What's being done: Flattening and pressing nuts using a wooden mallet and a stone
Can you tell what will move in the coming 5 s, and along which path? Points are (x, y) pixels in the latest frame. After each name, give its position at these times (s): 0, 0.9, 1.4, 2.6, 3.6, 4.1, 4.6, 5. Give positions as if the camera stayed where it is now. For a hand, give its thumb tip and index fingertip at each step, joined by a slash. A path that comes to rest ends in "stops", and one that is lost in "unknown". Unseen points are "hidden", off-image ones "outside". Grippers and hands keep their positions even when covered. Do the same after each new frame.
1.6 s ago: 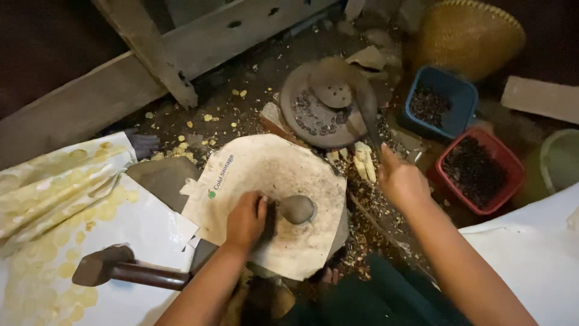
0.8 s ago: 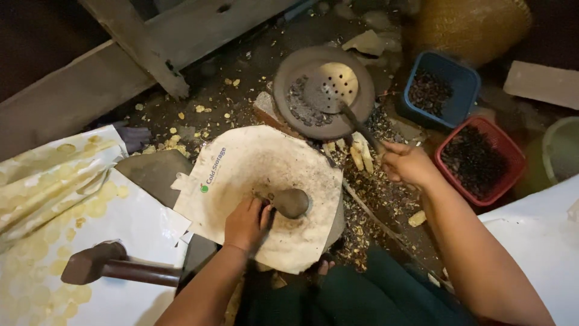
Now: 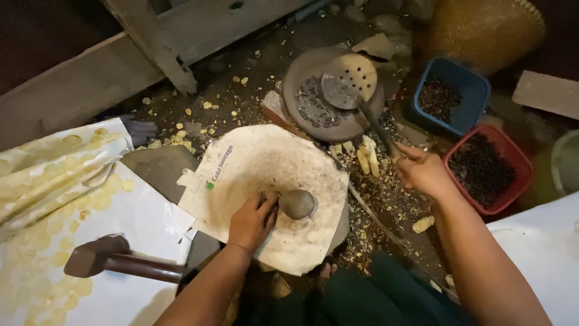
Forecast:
perforated metal ladle with long handle: (359, 101) (336, 122) (337, 115) (301, 163) (334, 102) stops
round grey stone: (297, 204) (297, 204) (297, 204) (297, 204) (301, 187) (287, 187) (286, 187) (293, 187)
small roasted nut: hidden hidden hidden hidden hidden (259, 201) (280, 202) (280, 202)
left hand: (274, 214)/(276, 199) (275, 206)/(273, 189) (274, 190)/(274, 185) (277, 194)/(256, 168) (271, 211)/(261, 195) (256, 207)/(259, 201) (267, 196)/(266, 192) (265, 196)/(267, 190)
right hand: (396, 160)/(396, 146) (388, 168)/(389, 155) (387, 168)/(389, 154) (398, 225)/(386, 199) (300, 202)/(302, 180) (283, 197)/(286, 178) (283, 203)/(285, 181) (292, 198)/(295, 176)

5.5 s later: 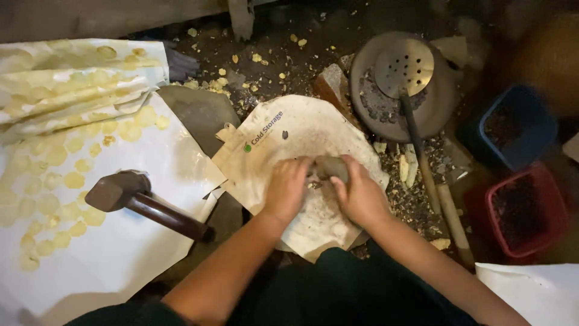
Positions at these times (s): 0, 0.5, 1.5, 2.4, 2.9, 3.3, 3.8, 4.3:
perforated metal ladle with long handle: (404, 98) (404, 98) (401, 98) (370, 106) (370, 106) (370, 106) (370, 106) (399, 105)
round grey stone: (331, 168) (354, 169) (344, 181) stops
mallet with dark brown handle: (140, 203) (140, 203) (140, 203) (191, 159) (189, 142) (176, 106) (150, 186) (123, 194)
small roasted nut: (313, 185) (308, 184) hidden hidden hidden (90, 147) hidden hidden
left hand: (309, 179)/(312, 161) (304, 177)/(303, 172) (301, 181)/(302, 175) (159, 136)/(164, 132) (137, 161)/(135, 140) (142, 210)/(136, 187) (127, 212)/(87, 179) (201, 211)/(221, 182)
right hand: (330, 181)/(338, 159) (326, 190)/(327, 169) (379, 117)/(382, 115) (183, 174)/(205, 162) (178, 154)/(200, 146) (164, 129)/(189, 120) (139, 198)/(162, 175) (375, 158)/(392, 150)

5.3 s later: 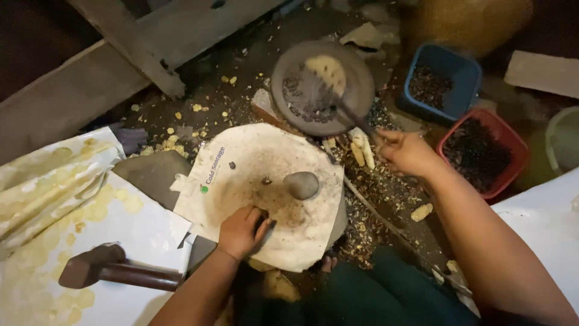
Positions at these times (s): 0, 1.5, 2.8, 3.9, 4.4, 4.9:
perforated metal ladle with long handle: (337, 101) (348, 91) (349, 89) (338, 104) (342, 107) (332, 114)
right hand: (381, 154)/(379, 138) (390, 151)/(381, 129) (388, 159)/(385, 135) (374, 166)/(371, 146) (385, 165)/(380, 144) (380, 164)/(379, 146)

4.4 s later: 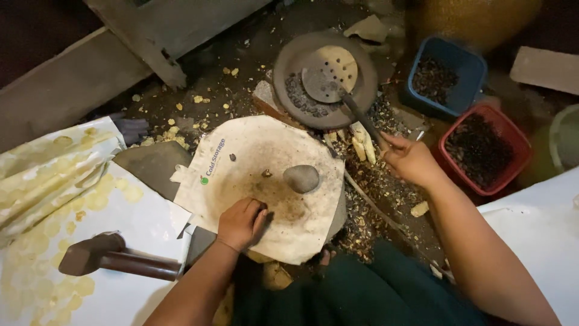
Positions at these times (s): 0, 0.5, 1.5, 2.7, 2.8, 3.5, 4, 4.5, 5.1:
perforated metal ladle with long handle: (346, 97) (335, 104) (333, 98) (323, 122) (308, 142) (327, 86) stops
round grey stone: (301, 178) (301, 178) (301, 178) (301, 178) (301, 178) (296, 178) (286, 173) (283, 184) (248, 190)
small roasted nut: hidden hidden hidden hidden hidden (229, 187) (208, 202) (212, 195) hidden
left hand: (268, 211)/(261, 210) (268, 211)/(261, 209) (269, 173)/(268, 172) (277, 184)/(253, 161) (278, 183)/(250, 159) (261, 194)/(256, 185) (254, 206)/(248, 196) (260, 193)/(257, 190) (263, 208)/(236, 186)
right hand: (387, 156)/(383, 135) (382, 156)/(382, 138) (377, 159)/(379, 144) (388, 187)/(388, 161) (391, 201)/(385, 170) (304, 188)/(296, 169) (284, 193)/(283, 169) (276, 194)/(284, 176) (246, 206)/(248, 183)

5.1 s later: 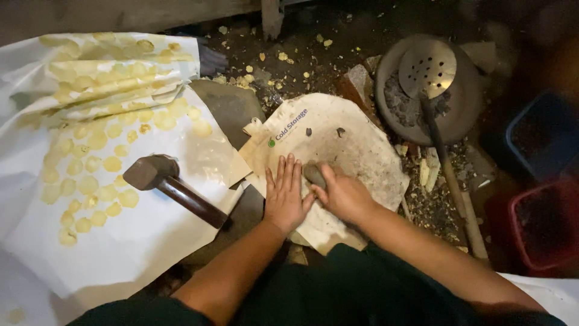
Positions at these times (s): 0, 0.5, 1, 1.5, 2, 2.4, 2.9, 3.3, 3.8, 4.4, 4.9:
perforated metal ladle with long handle: (424, 101) (424, 101) (424, 101) (424, 101) (424, 101) (424, 105) (479, 108) (456, 110) (457, 125) (462, 108) (481, 107)
round grey stone: (315, 174) (330, 166) (323, 171) (362, 170) stops
left hand: (316, 195)/(300, 164) (319, 196)/(307, 165) (315, 197)/(305, 168) (310, 177)/(311, 173) (340, 198)/(350, 182) (322, 202)/(323, 178) stops
right hand: (312, 189)/(319, 167) (324, 175)/(334, 161) (321, 188)/(329, 169) (325, 196)/(326, 189) (357, 170)/(357, 175) (435, 155)/(444, 153) (490, 179)/(495, 157) (471, 186)/(477, 159) (481, 183)/(482, 166) (465, 199)/(473, 168) (470, 191)/(477, 165)

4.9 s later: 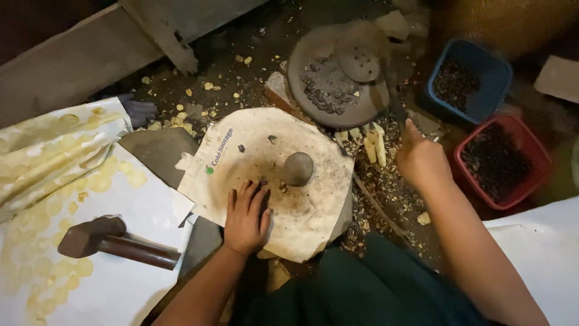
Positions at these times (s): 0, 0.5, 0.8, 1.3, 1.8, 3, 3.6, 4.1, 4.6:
perforated metal ladle with long handle: (386, 74) (353, 87) (353, 87) (353, 87) (353, 87) (353, 87) (385, 69) (368, 85) (376, 73)
left hand: (270, 209)/(266, 189) (269, 210)/(265, 190) (268, 211)/(266, 191) (272, 211)/(268, 193) (272, 210)/(270, 193) (273, 209)/(271, 189) (275, 209)/(269, 190) (297, 227)/(297, 212) (291, 203)/(287, 190)
right hand: (401, 155)/(403, 129) (383, 138)/(380, 140) (363, 165)/(359, 168) (362, 179)/(364, 184) (358, 154)/(358, 154) (384, 128)/(382, 132) (400, 150)/(407, 126) (407, 174)/(405, 145) (416, 153)/(413, 127)

